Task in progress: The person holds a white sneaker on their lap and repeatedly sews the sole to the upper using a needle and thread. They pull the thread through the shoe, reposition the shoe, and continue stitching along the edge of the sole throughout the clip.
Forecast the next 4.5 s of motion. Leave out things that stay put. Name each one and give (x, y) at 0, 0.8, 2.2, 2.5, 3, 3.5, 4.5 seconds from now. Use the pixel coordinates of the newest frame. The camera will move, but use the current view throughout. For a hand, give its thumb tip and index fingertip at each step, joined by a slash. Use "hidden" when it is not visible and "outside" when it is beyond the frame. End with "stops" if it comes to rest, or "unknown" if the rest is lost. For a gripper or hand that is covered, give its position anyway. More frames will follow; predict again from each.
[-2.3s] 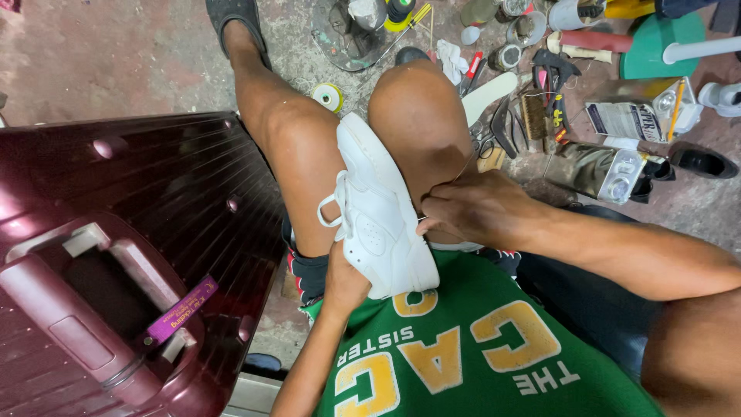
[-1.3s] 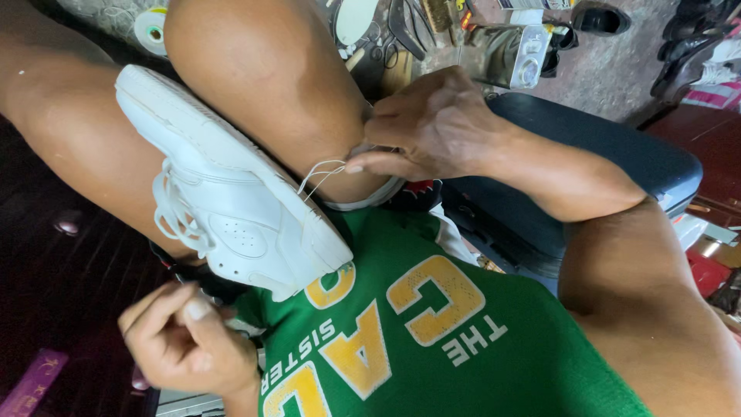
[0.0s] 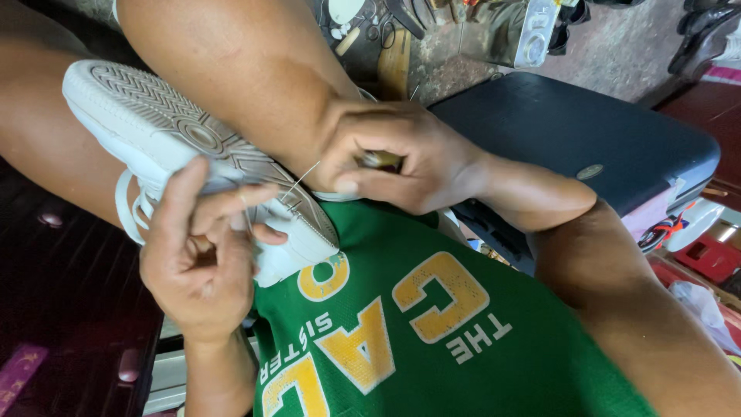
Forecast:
white sneaker: (203, 162) (182, 186) (230, 194) (225, 188) (214, 192) (207, 177) (202, 180)
wooden-handled sewing awl: (373, 160) hidden hidden (336, 191) (325, 194) (321, 186) (371, 124)
white sewing thread: (299, 182) (290, 172) (333, 163) (316, 173) (304, 180) (306, 174) (332, 163)
left hand: (235, 212)/(193, 164) (315, 241)/(234, 149) (228, 306)/(235, 298) (254, 268)/(251, 253) (187, 304)/(192, 328) (256, 257)/(254, 252) (247, 252)/(240, 234)
right hand: (342, 186)/(341, 178) (315, 153)/(299, 140) (362, 177)/(329, 139) (318, 247)/(290, 169) (291, 244)/(269, 171) (309, 236)/(273, 131) (354, 141)/(361, 154)

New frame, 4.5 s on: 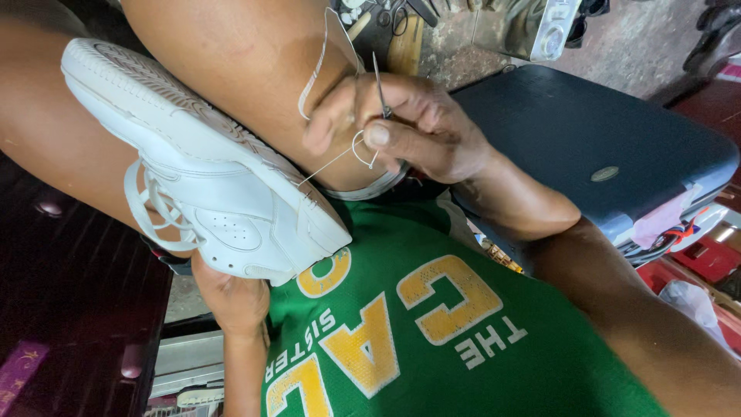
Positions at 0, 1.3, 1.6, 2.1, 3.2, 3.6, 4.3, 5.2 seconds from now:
wooden-handled sewing awl: (386, 111) (367, 146) (325, 178) (242, 241) hidden hidden hidden hidden
white sewing thread: (342, 153) (322, 146) (330, 118) (315, 105) stops
left hand: (250, 244)/(244, 225) (274, 239)/(251, 206) (221, 268)/(218, 205) (218, 273)/(220, 201) (279, 244)/(259, 212) (290, 235)/(279, 218) (283, 235)/(271, 209) (289, 230)/(273, 208)
right hand: (367, 129)/(373, 143) (355, 113)/(330, 134) (395, 62)/(370, 36) (298, 228)/(253, 228) (334, 200)/(299, 174) (325, 192)/(300, 180) (350, 191)/(295, 175) (330, 191)/(288, 173)

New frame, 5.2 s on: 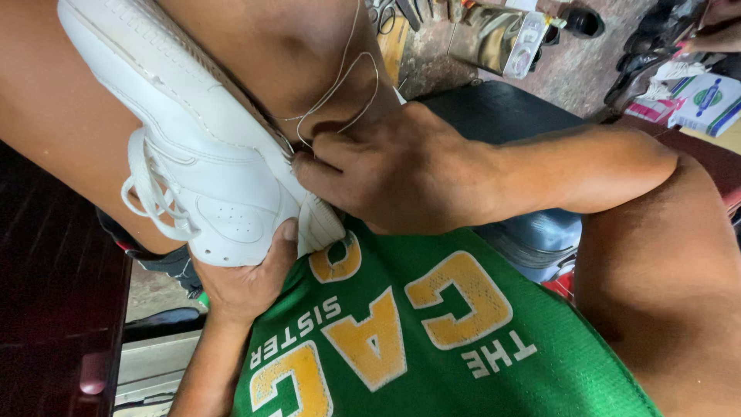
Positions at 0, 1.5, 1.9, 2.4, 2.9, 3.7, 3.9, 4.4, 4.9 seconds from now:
white sneaker: (203, 139) (231, 185) (217, 174) (209, 216) (205, 216) (197, 218) (188, 209) (209, 215) (214, 188)
white sewing thread: (332, 93) (332, 93) (343, 87) (330, 78) (307, 87) (297, 88) (290, 77) (299, 88) (321, 108)
left hand: (289, 222)/(272, 197) (125, 316)/(53, 315) (170, 296)/(171, 294) (220, 228)/(243, 216) (233, 212)/(236, 198) (238, 220)/(237, 198) (235, 218)/(238, 207) (235, 217)/(248, 220) (251, 221)/(253, 216)
right hand: (345, 181)/(302, 157) (322, 166)/(312, 162) (323, 163)/(314, 153) (309, 185)/(286, 169) (306, 197)/(288, 189) (308, 211)/(282, 203) (313, 204)/(291, 194) (309, 196)/(295, 173) (323, 190)/(358, 127)

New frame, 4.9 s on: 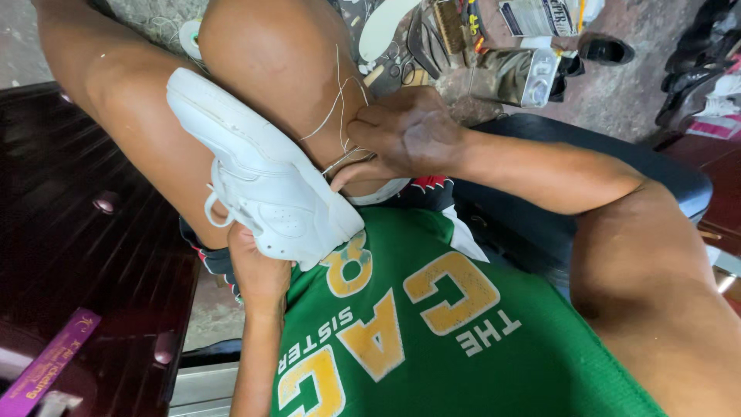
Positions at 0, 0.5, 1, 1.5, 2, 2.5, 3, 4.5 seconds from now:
white sneaker: (261, 176) (259, 147) (259, 147) (259, 147) (259, 147) (235, 139) (243, 126) (247, 150)
wooden-handled sewing awl: (353, 154) (390, 136) (346, 158) (297, 183) (359, 193) hidden hidden (339, 173)
white sewing thread: (338, 127) (338, 152) (337, 160) (274, 192) (325, 187) (312, 139) (322, 115) (330, 139)
left hand: (288, 219)/(290, 216) (227, 255)/(215, 240) (334, 169)/(325, 172) (224, 228)/(165, 198) (276, 220)/(242, 170) (326, 211)/(243, 150) (321, 200)/(257, 142) (208, 286)/(210, 315)
right hand: (341, 188)/(366, 139) (368, 153)/(408, 131) (350, 168)/(374, 143) (304, 196)/(293, 174) (352, 226)/(352, 222) (363, 98)/(357, 84) unknown

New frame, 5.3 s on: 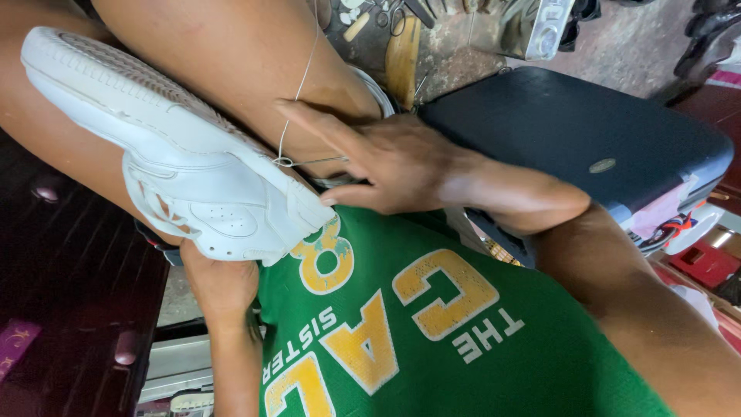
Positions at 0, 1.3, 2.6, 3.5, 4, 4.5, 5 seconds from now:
white sneaker: (185, 156) (192, 169) (178, 151) (179, 172) (175, 179) (189, 205) (220, 191)
wooden-handled sewing awl: (338, 160) (361, 111) (364, 38) (236, 225) (217, 246) (197, 269) (178, 291)
white sewing thread: (287, 133) (304, 153) (326, 120) (316, 125) stops
left hand: (246, 221)/(243, 211) (253, 231)/(245, 216) (217, 249)/(195, 191) (205, 266)/(200, 195) (203, 269)/(196, 192) (180, 288)/(173, 200) (190, 277)/(201, 202)
right hand: (331, 203)/(288, 105) (329, 139)/(339, 132) (369, 65)/(351, 61) (282, 220)/(237, 214) (277, 230)/(219, 219) (235, 273)/(178, 276) (237, 276)/(176, 283)

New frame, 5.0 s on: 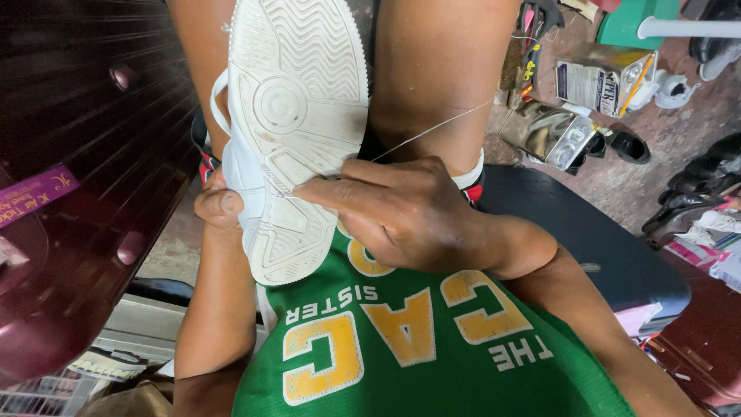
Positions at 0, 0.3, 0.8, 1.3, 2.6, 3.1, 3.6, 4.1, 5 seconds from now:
white sneaker: (289, 139) (295, 135) (288, 123) (327, 104) (343, 102) (342, 108) (341, 105) (348, 127) (345, 111)
wooden-handled sewing awl: (292, 195) (293, 193) (320, 173) hidden (406, 138) (400, 142) (418, 142) (435, 142) (448, 134)
white sewing thread: (428, 130) (428, 130) (428, 130) (428, 130) (428, 130) (375, 157) (323, 183) (272, 209) hidden
left hand: (230, 204)/(269, 140) (236, 200)/(273, 135) (261, 202)/(272, 128) (326, 190)/(323, 136) (370, 186)/(360, 162) (376, 185)/(367, 167) (378, 177)/(364, 157) (251, 219)/(247, 214) (284, 198)/(294, 196)
right hand: (343, 206)/(303, 185) (347, 204)/(307, 183) (368, 191)/(331, 164) (414, 175)/(398, 142) (440, 152)/(420, 133) (427, 150)/(416, 138) (404, 135)/(420, 138) (413, 143)/(412, 136) (410, 134)/(418, 125)

